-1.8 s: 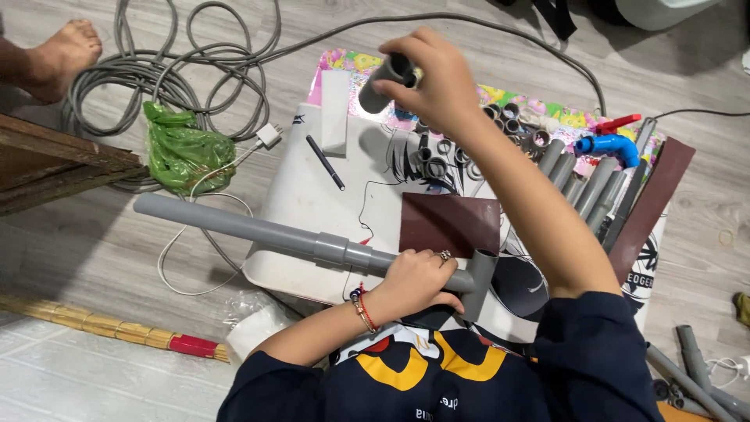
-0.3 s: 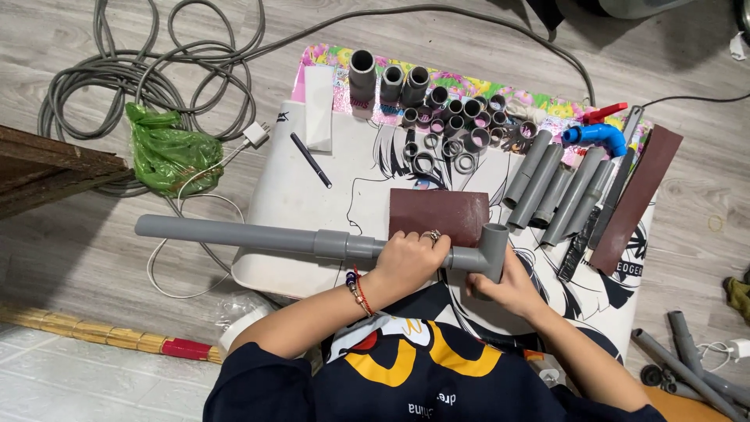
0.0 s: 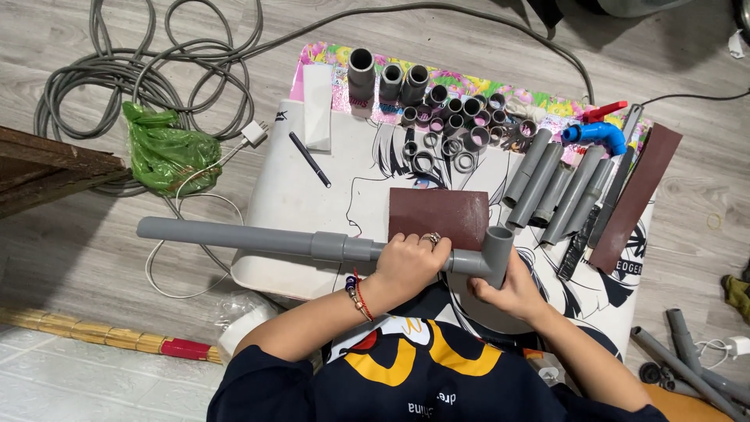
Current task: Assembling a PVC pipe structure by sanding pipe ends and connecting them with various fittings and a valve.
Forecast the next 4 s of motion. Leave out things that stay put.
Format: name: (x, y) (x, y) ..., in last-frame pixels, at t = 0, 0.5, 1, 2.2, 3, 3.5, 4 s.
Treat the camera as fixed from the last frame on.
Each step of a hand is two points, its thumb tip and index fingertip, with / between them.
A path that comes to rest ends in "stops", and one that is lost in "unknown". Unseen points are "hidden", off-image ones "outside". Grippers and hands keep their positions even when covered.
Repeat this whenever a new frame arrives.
grey PVC tee fitting: (489, 260) (497, 257) (503, 269) (436, 183) (396, 195) (356, 155) (361, 161)
short grey PVC pipe: hidden (450, 257) (451, 264) (425, 246) (425, 246) (425, 246) (409, 239)
left hand: (433, 242)/(437, 247) (438, 229)/(439, 238) (432, 236)/(433, 247) (424, 222)/(409, 189) (364, 195)/(358, 197) outside unknown
right hand: (469, 286)/(480, 244) (476, 281)/(485, 251) (472, 278)/(494, 254) (451, 152)/(433, 159) (397, 190)/(409, 157) (353, 143)/(376, 135) (407, 229)/(413, 207)

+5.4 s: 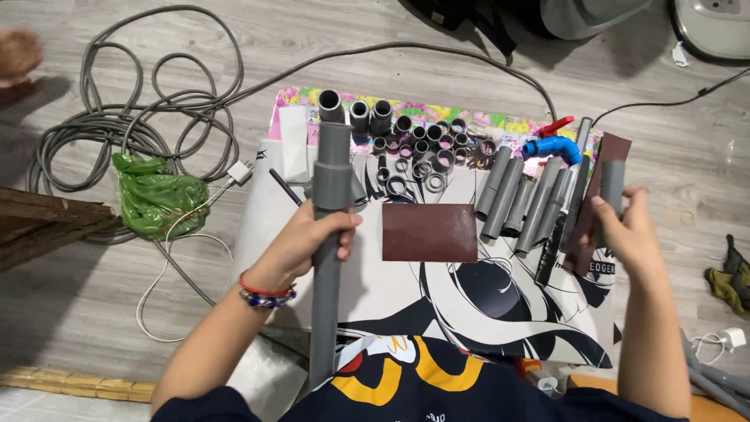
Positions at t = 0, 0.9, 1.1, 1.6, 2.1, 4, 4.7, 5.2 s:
long grey PVC pipe: (326, 287) (425, 242) (442, 225) (446, 203) (584, 159) (532, 180) (536, 186) (552, 186)
grey PVC reducer coupling: (333, 168) (457, 115) (375, 105) (337, 151) (280, 94) (304, 143) stops
short grey PVC pipe: (611, 197) (567, 215) stops
left hand: (356, 221)/(355, 212) (453, 155)/(462, 164) (372, 121)/(411, 94) (282, 93)/(285, 102) (277, 83)/(266, 64) unknown
right hand: (599, 202)/(617, 191) (419, 292)/(411, 259) (456, 284)/(440, 258) (491, 237)/(487, 199) (560, 216)/(581, 195) (503, 221)/(507, 215) (504, 219)/(503, 209) (515, 238)/(526, 191)

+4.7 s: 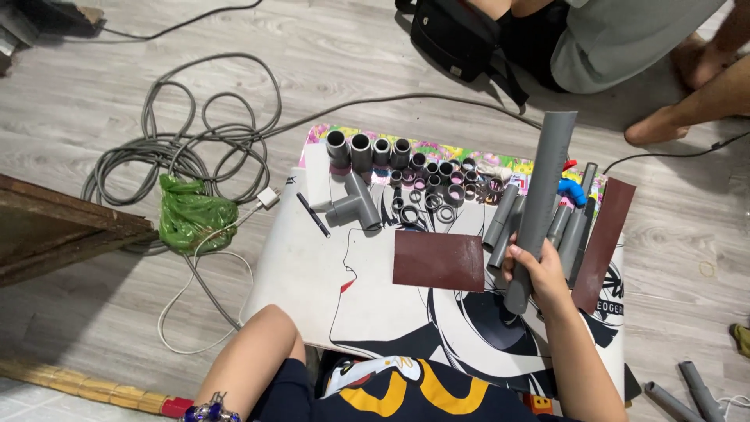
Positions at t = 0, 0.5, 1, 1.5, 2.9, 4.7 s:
long grey PVC pipe: (538, 211) (546, 206) (432, 229) (532, 203) (550, 199) (477, 205)
right hand: (514, 246)/(513, 238) (522, 261)/(533, 220) (466, 283)/(474, 248) (532, 261)/(549, 246) (505, 272)/(503, 249) (471, 272)/(473, 262)

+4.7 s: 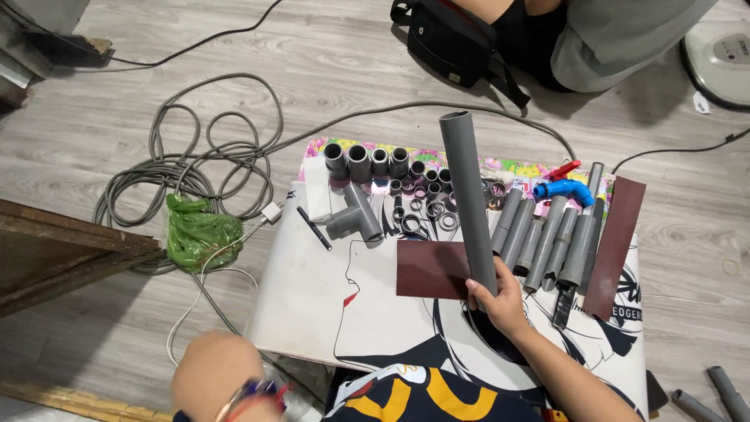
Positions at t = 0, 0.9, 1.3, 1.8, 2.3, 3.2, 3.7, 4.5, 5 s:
long grey PVC pipe: (471, 211) (461, 251) (475, 258) (432, 269) (427, 287) (418, 265) (421, 251) (415, 250) (424, 241)
left hand: outside (360, 222)/(407, 226) (388, 237)/(415, 234) (356, 228)/(372, 227) (344, 224)/(357, 226) (340, 235)/(335, 189) (354, 217)/(332, 186) (355, 216)/(332, 192) (346, 213)/(340, 191)
right hand: (469, 279)/(471, 268) (531, 255)/(535, 240) (542, 236)/(552, 232) (491, 318)/(492, 299) (484, 316)/(464, 330) (488, 321)/(453, 281) (476, 312)/(465, 263) (466, 321)/(456, 271) (485, 283)/(474, 261)

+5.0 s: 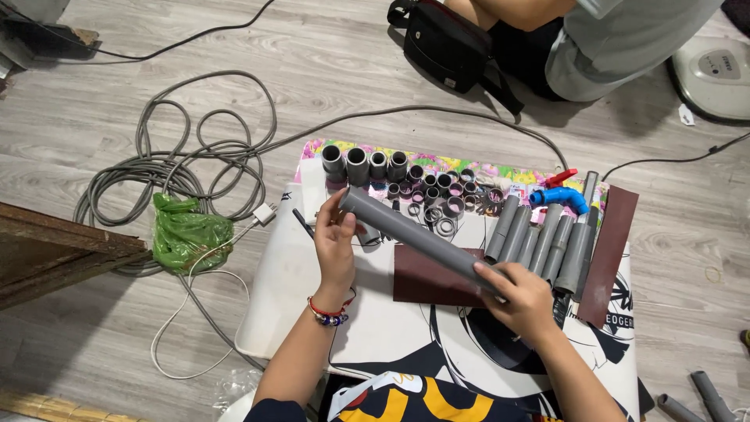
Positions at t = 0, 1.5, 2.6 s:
long grey PVC pipe: (428, 244) (488, 237) (487, 243)
left hand: (351, 213)/(345, 190) (400, 241)/(397, 206) (385, 228)/(386, 221)
right hand: (485, 287)/(476, 264) (554, 252)/(557, 231) (555, 250)/(557, 235)

